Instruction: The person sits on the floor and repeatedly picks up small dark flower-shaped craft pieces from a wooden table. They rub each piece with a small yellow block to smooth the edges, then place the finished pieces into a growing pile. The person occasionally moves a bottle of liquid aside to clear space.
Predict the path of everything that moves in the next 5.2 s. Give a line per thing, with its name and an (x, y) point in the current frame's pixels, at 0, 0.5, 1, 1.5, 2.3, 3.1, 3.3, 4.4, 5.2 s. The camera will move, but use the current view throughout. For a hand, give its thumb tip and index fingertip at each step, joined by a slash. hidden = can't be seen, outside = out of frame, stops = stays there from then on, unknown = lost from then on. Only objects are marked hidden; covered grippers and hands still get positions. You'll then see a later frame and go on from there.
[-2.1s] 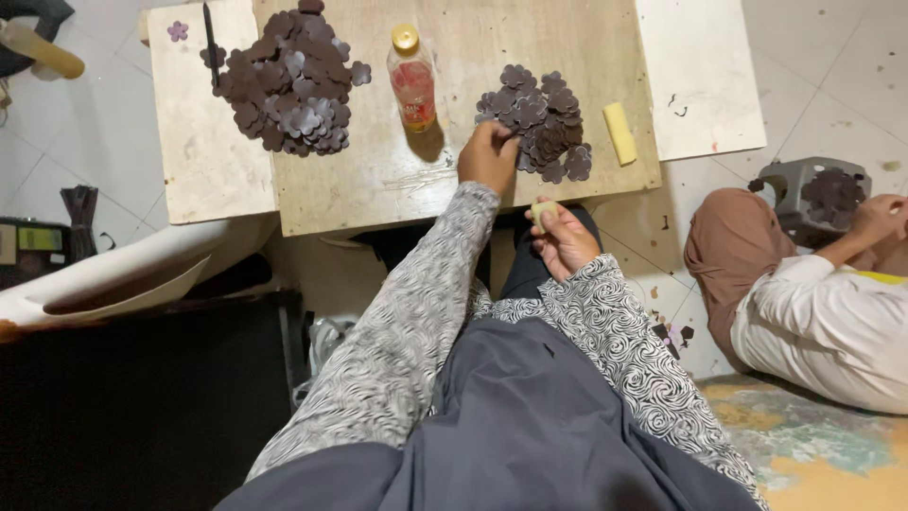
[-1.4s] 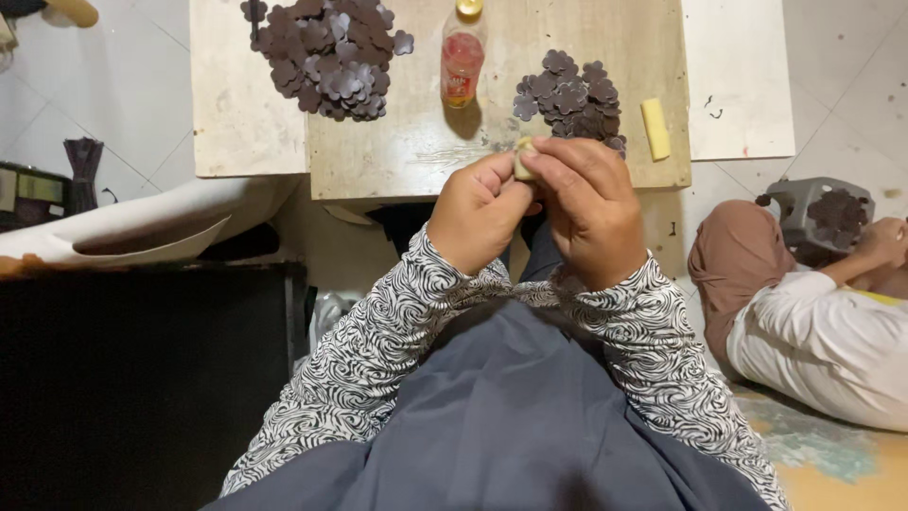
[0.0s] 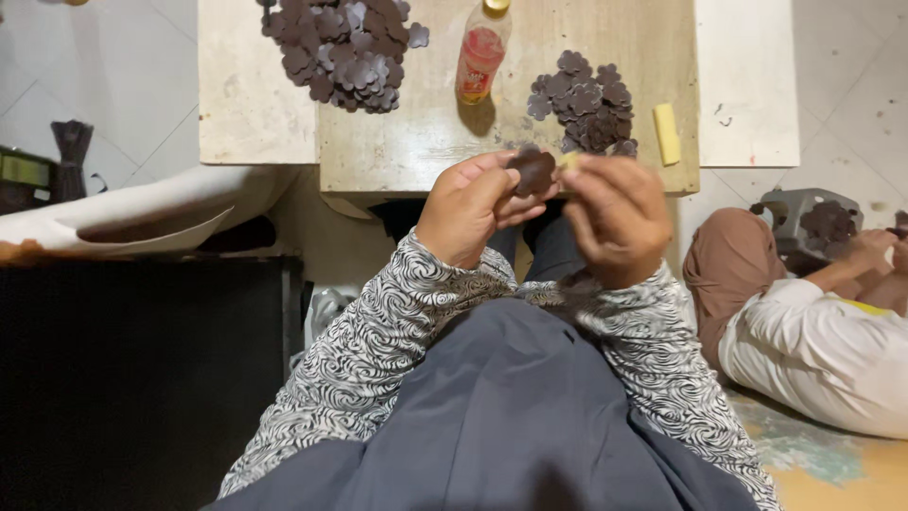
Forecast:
small yellow sponge block: (570, 165) (595, 167) (561, 173) (530, 156) (533, 170) (547, 175) (534, 176) (565, 151) (529, 174)
dark brown flower-shaped piece: (531, 172) (537, 180) (543, 164) hidden hidden (521, 174) (519, 169) (522, 172) (509, 162)
left hand: (508, 177)/(529, 161) (523, 186)/(534, 170) (532, 178)/(546, 150) (528, 185)/(545, 164) (512, 176)/(532, 155) (513, 167)/(531, 149) (506, 179)/(531, 136) (509, 182)/(529, 148) (492, 174)/(519, 144)
right hand: (566, 196)/(568, 173) (590, 187)/(592, 157) (580, 181)/(569, 163) (547, 189)/(541, 165) (557, 194)/(553, 162) (559, 196)/(557, 169) (547, 199)/(540, 174) (563, 184)/(559, 154) (543, 203)/(538, 178)

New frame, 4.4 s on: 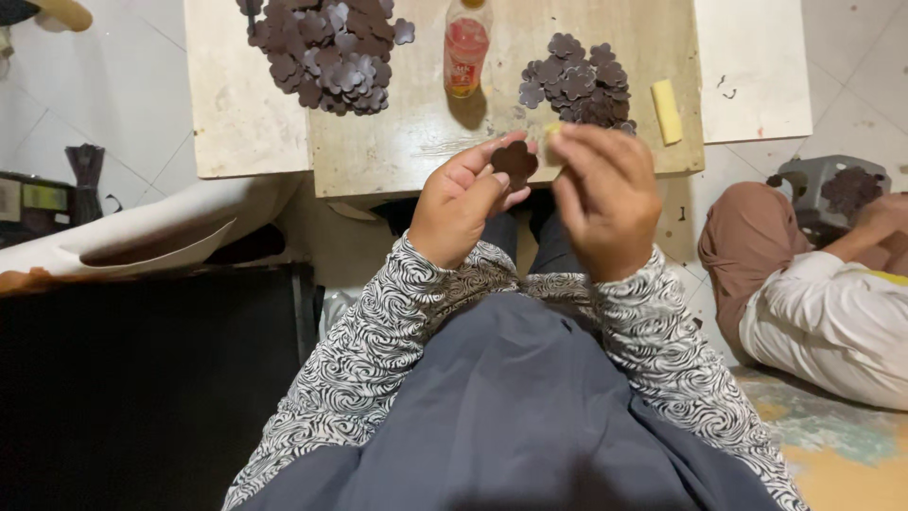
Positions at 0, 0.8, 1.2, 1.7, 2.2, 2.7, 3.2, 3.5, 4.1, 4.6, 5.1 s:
small yellow sponge block: (553, 139) (518, 165) (511, 156) (524, 189) (535, 171) (540, 139) (553, 146) (506, 172) (505, 180) (548, 155) (602, 175)
dark brown flower-shaped piece: (514, 163) (499, 154) (494, 162) (504, 168) (506, 156) (514, 178) (509, 178) (508, 173) (504, 162) (476, 161) (379, 105)
left hand: (501, 175)/(520, 138) (483, 168)/(509, 135) (492, 172)/(517, 139) (507, 181)/(506, 150) (504, 171)/(512, 157) (509, 188)/(519, 166) (491, 185)/(512, 164) (478, 171)/(505, 159) (484, 167)/(506, 147) (466, 153)/(473, 145) (457, 116)/(441, 92)
right hand: (554, 173)/(546, 143) (536, 194)/(527, 169) (533, 179)/(528, 152) (540, 201)/(523, 176) (547, 169)/(536, 149) (551, 164)/(538, 140) (560, 166)/(549, 138) (526, 197)/(514, 166) (530, 203)/(520, 182) (554, 175)/(549, 148) (601, 181)/(601, 163)

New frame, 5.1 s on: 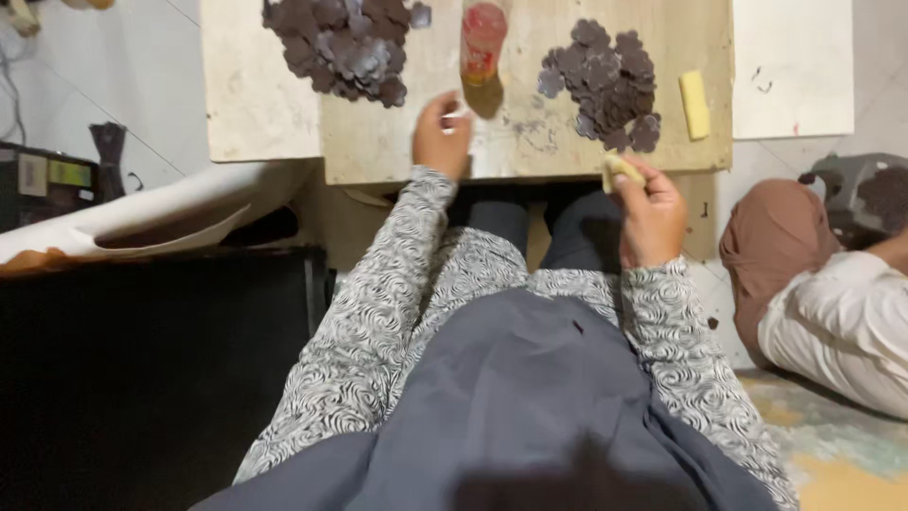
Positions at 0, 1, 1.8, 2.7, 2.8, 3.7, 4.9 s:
small yellow sponge block: (621, 172) (601, 189) (568, 128) (504, 165) (513, 169) (536, 188) (516, 159)
dark brown flower-shaped piece: (549, 84) (569, 106) (521, 163) (481, 155) (481, 159) (501, 173) (499, 168)
left hand: (472, 106)/(456, 79) (555, 119)/(562, 101) (513, 172)/(533, 145) (483, 155)/(517, 145) (478, 157)/(513, 146) (504, 183)/(489, 129) (496, 175)/(522, 158)
right hand: (619, 178)/(620, 159) (607, 183)/(607, 166) (574, 165)/(568, 128) (529, 195)/(517, 177) (527, 194)/(519, 176) (549, 191)/(532, 176) (538, 184)/(531, 159)

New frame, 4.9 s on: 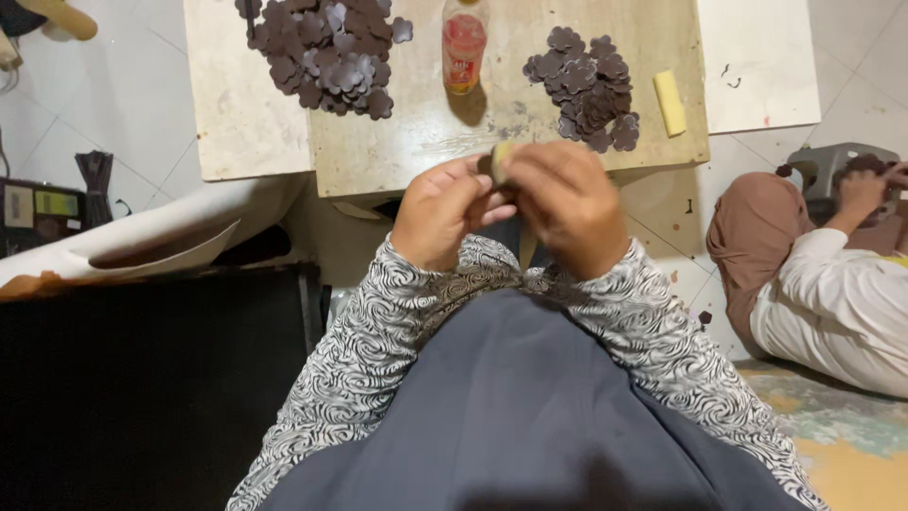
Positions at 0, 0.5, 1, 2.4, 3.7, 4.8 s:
small yellow sponge block: (502, 159) (543, 149) (517, 157) (491, 182) (516, 199) (528, 150)
dark brown flower-shaped piece: (487, 166) (489, 166) (493, 171) (490, 160) (500, 178) (499, 180)
left hand: (484, 176)/(509, 159) (474, 169)/(489, 158) (486, 177)/(480, 133) (474, 169)/(463, 122) (485, 187)/(451, 111) (492, 190)/(509, 163)
right hand: (525, 182)/(517, 157) (551, 180)/(543, 151) (532, 180)/(522, 148) (512, 205)/(499, 189) (533, 198)/(518, 184) (532, 168)/(529, 142)

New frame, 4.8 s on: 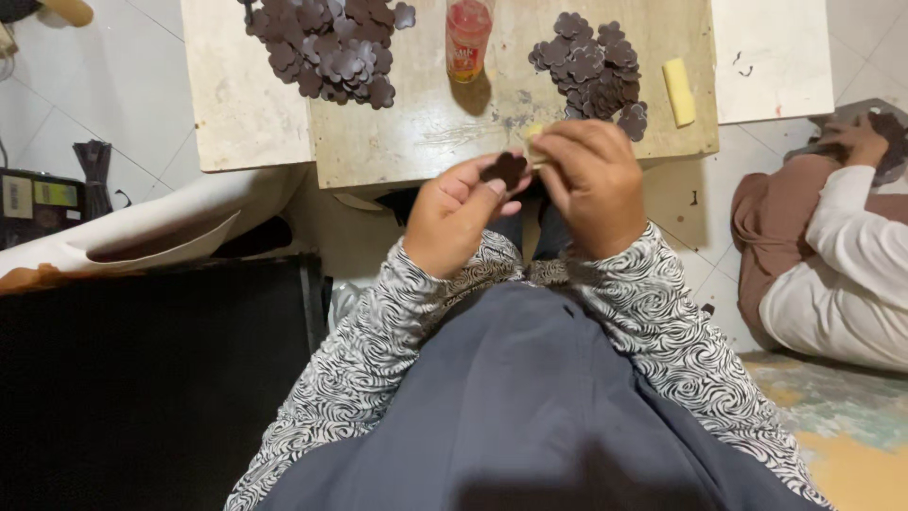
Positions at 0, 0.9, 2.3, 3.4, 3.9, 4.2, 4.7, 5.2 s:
small yellow sponge block: (535, 141) (511, 157) (568, 211) (577, 193) (571, 124) (529, 133) (492, 124) (472, 153)
dark brown flower-shaped piece: (504, 172) (496, 176) (360, 55) (376, 63) stops
dark brown flower-shaped piece: hidden hidden hidden (565, 67) (533, 136) (491, 139) (468, 150) (461, 141)
left hand: (497, 182)/(514, 154) (496, 184)/(517, 159) (378, 51)/(355, 43) (576, 66)/(564, 56) (525, 140)/(541, 123) (484, 148)/(499, 119) (458, 162)/(473, 128) (446, 159)/(471, 125)
right hand: (539, 159)/(536, 133) (525, 170)/(520, 148) (578, 208)/(570, 190) (587, 187)/(575, 183) (589, 157)/(589, 127) (549, 145)/(526, 115) (513, 143)/(494, 113) (489, 174)/(481, 159)

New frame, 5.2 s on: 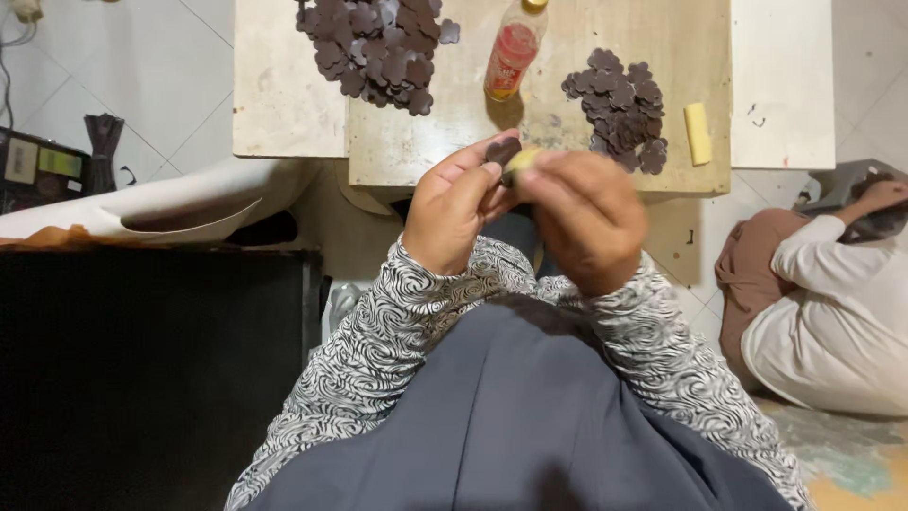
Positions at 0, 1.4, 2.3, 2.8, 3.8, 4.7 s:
small yellow sponge block: (521, 165) (553, 188) (560, 164) (560, 160) (532, 176) (548, 166)
dark brown flower-shaped piece: (502, 153) (533, 168) (522, 175) (515, 175) (508, 159) (506, 168)
left hand: (487, 169)/(512, 140) (520, 183)/(520, 164) (507, 185)/(527, 165) (491, 184)/(509, 168) (499, 177)/(504, 128) (489, 177)/(507, 153)
right hand: (533, 186)/(530, 171) (565, 193)/(552, 174) (567, 173)/(566, 145) (557, 182)/(554, 152) (548, 198)/(540, 163) (547, 182)/(549, 165)

